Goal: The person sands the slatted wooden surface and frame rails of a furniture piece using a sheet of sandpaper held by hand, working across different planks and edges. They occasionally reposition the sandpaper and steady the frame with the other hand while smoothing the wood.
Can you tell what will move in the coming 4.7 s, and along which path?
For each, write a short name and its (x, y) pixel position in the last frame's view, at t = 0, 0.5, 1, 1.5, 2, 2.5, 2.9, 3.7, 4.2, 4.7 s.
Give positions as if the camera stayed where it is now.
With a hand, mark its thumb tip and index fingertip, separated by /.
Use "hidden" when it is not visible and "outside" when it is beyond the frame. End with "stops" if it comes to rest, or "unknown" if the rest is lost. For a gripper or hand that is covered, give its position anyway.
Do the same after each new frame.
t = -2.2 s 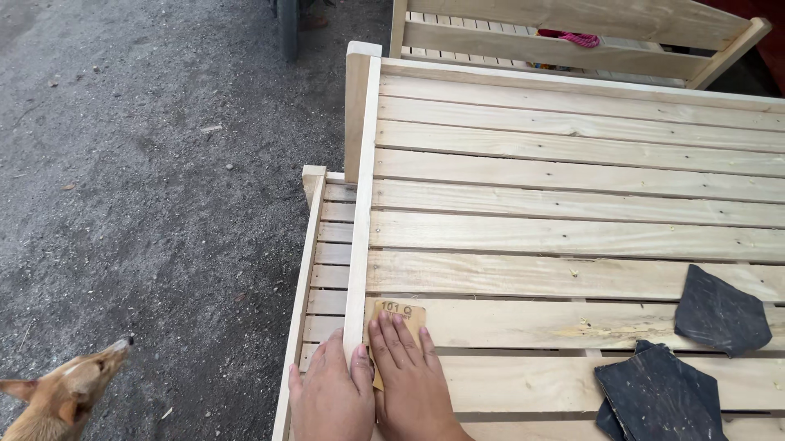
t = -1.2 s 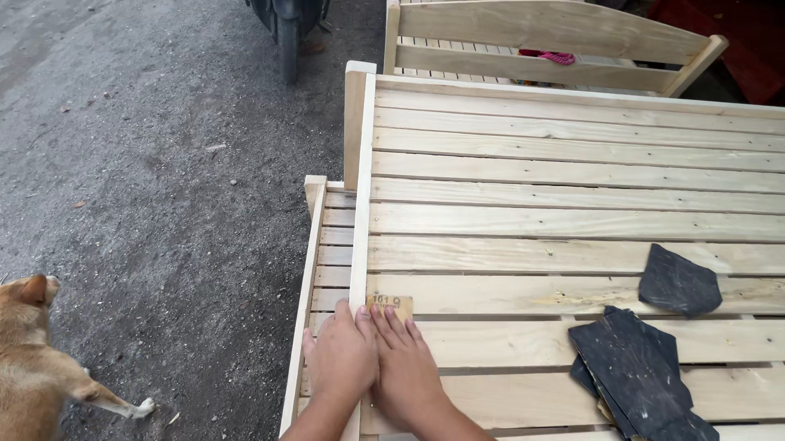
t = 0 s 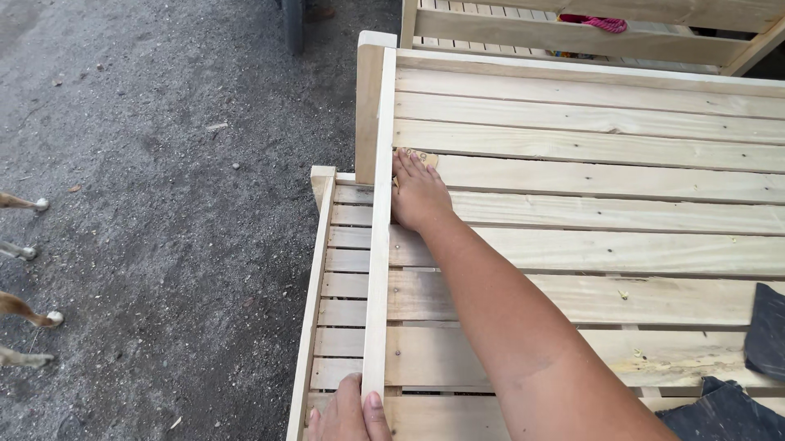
tan-backed folded sandpaper sheet: (416, 167) (413, 332) outside outside outside outside outside (416, 336) (425, 400) (437, 380)
left hand: (368, 390)/(354, 369) (367, 370)/(364, 370) outside outside outside outside outside outside/(345, 425) (374, 404)/(405, 357) (369, 411)/(413, 374)
right hand: (380, 178)/(386, 141) (382, 379)/(385, 317) outside outside outside outside outside (372, 369)/(381, 309) outside/(407, 394) (391, 428)/(403, 380)

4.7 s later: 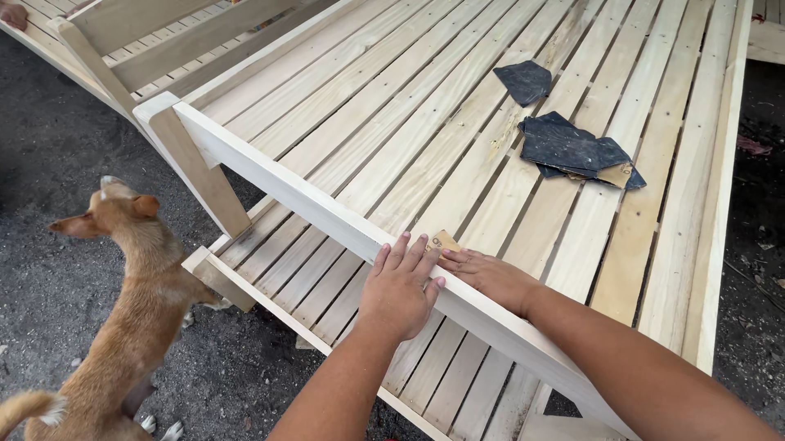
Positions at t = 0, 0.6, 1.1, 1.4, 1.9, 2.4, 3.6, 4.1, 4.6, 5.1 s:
tan-backed folded sandpaper sheet: (444, 245) (403, 208) (355, 144) (336, 150) (352, 129) (324, 125) (346, 143) (328, 177) (350, 169) (386, 121)
left hand: (443, 280)/(437, 247) (360, 189)/(374, 152) (330, 151)/(346, 147) (317, 186)/(346, 184) (354, 139)/(371, 127) (332, 144)/(354, 140) (343, 154)/(363, 160) (326, 190)/(348, 198) (343, 188)/(365, 194) (385, 139)/(405, 141)
right hand: (453, 289)/(430, 267) (417, 209)/(405, 202) (328, 189)/(365, 157) (363, 208)/(403, 200) (368, 206)/(399, 205) (366, 206)/(396, 204) (371, 193)/(390, 191) (369, 193)/(384, 191) stops

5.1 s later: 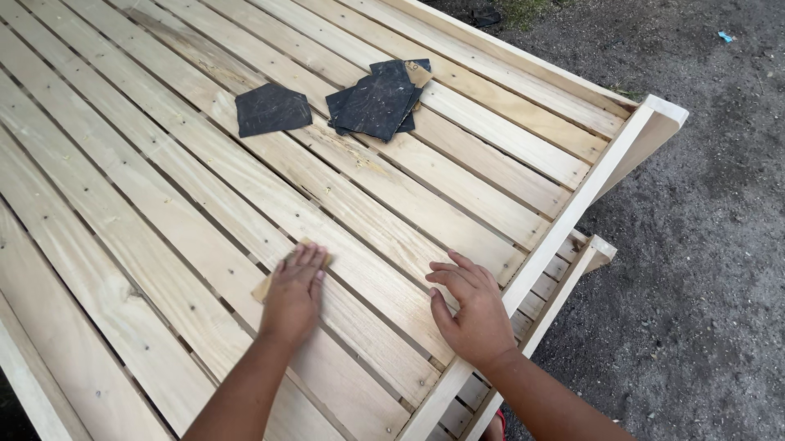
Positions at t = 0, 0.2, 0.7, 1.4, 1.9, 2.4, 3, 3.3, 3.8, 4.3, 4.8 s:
tan-backed folded sandpaper sheet: (294, 269) (352, 378) (360, 392) (402, 351) (406, 337) (410, 330) (244, 268) (376, 376) (366, 345) (257, 258) (247, 257)
left hand: (323, 275)/(327, 251) (377, 399)/(393, 367) (385, 421)/(408, 388) (418, 395)/(438, 365) (430, 381)/(449, 356) (433, 372)/(450, 346) (285, 265)/(290, 241) (386, 396)/(403, 373) (385, 358)/(395, 330) (289, 255)/(292, 232) (265, 268)/(267, 252)

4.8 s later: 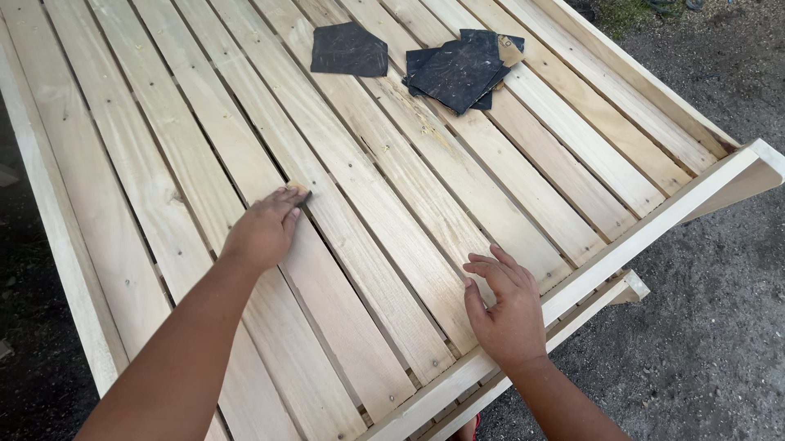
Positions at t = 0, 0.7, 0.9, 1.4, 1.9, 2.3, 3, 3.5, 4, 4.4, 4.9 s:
tan-backed folded sandpaper sheet: (290, 195) (359, 346) (292, 232) (354, 288) (404, 344) (331, 226) (425, 308) (377, 214) (320, 155) (396, 251) (430, 274)
left hand: (304, 211)/(309, 195) (376, 359)/(388, 331) (320, 239)/(325, 217) (369, 303)/(383, 282) (409, 364)/(429, 345) (363, 249)/(372, 230) (434, 322)/(450, 305) (404, 237)/(414, 219) (359, 163)/(363, 144) (413, 264)/(426, 246) (452, 284)/(456, 265)
right hand: (471, 285)/(467, 272) (469, 281)/(467, 268) (470, 283)/(468, 270) (470, 282)/(466, 268) (470, 281)/(468, 267) (475, 277)/(473, 263) (475, 282)/(471, 267) (476, 285)/(473, 268) (470, 290)/(466, 272) (437, 204)/(429, 176) (435, 195)/(429, 158)

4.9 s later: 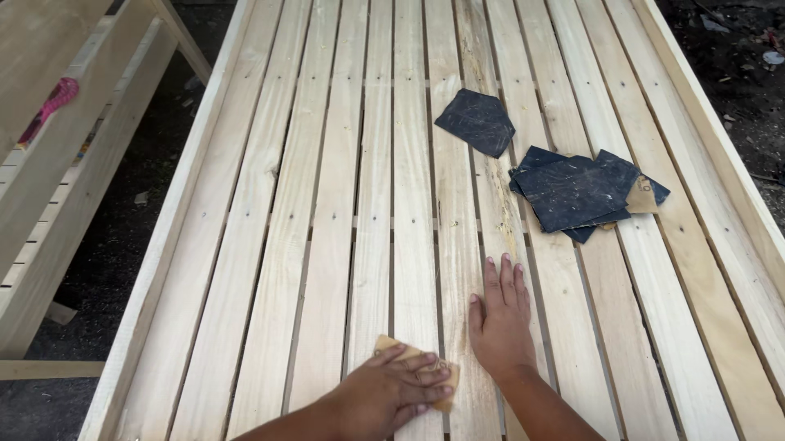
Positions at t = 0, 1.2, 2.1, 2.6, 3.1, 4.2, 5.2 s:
tan-backed folded sandpaper sheet: (417, 370) (413, 235) (454, 420) (457, 251) (415, 344) (410, 202) (421, 416)
left hand: (428, 395)/(448, 378) (436, 263)/(450, 245) outside (478, 279)/(491, 258) (407, 368)/(396, 367) (423, 218)/(411, 201) (389, 438)/(420, 434)
right hand: (476, 296)/(491, 259) (498, 296)/(503, 269) (548, 295)/(534, 272) (571, 324)/(552, 304) (524, 321)/(523, 300) (471, 302)/(494, 271) (470, 401)/(500, 387)

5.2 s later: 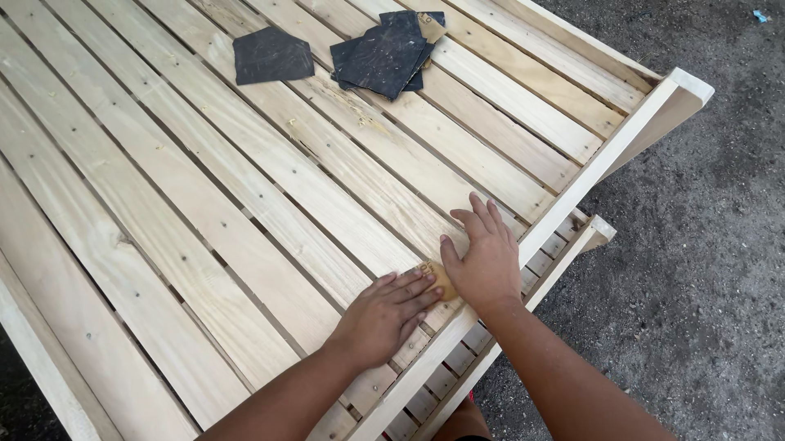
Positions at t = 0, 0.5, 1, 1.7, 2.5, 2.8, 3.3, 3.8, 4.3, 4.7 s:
tan-backed folded sandpaper sheet: (426, 284) (383, 345) (344, 384) (343, 383) (343, 332) (378, 198) (369, 295) (349, 255) (313, 202) (324, 326)
left hand: (420, 318)/(436, 295) (390, 379)/(409, 349) (359, 416)/(380, 389) (357, 420)/(377, 388) (350, 360)/(363, 323) (384, 230)/(389, 205) (371, 338)/(365, 292) (362, 280)/(366, 254) (332, 210)/(333, 186) (344, 335)/(353, 307)
right hand: (445, 239)/(453, 214) (445, 239)/(454, 215) (445, 238)/(452, 216) (446, 238)/(450, 218) (441, 244)/(448, 217) (436, 252)/(448, 219) stops

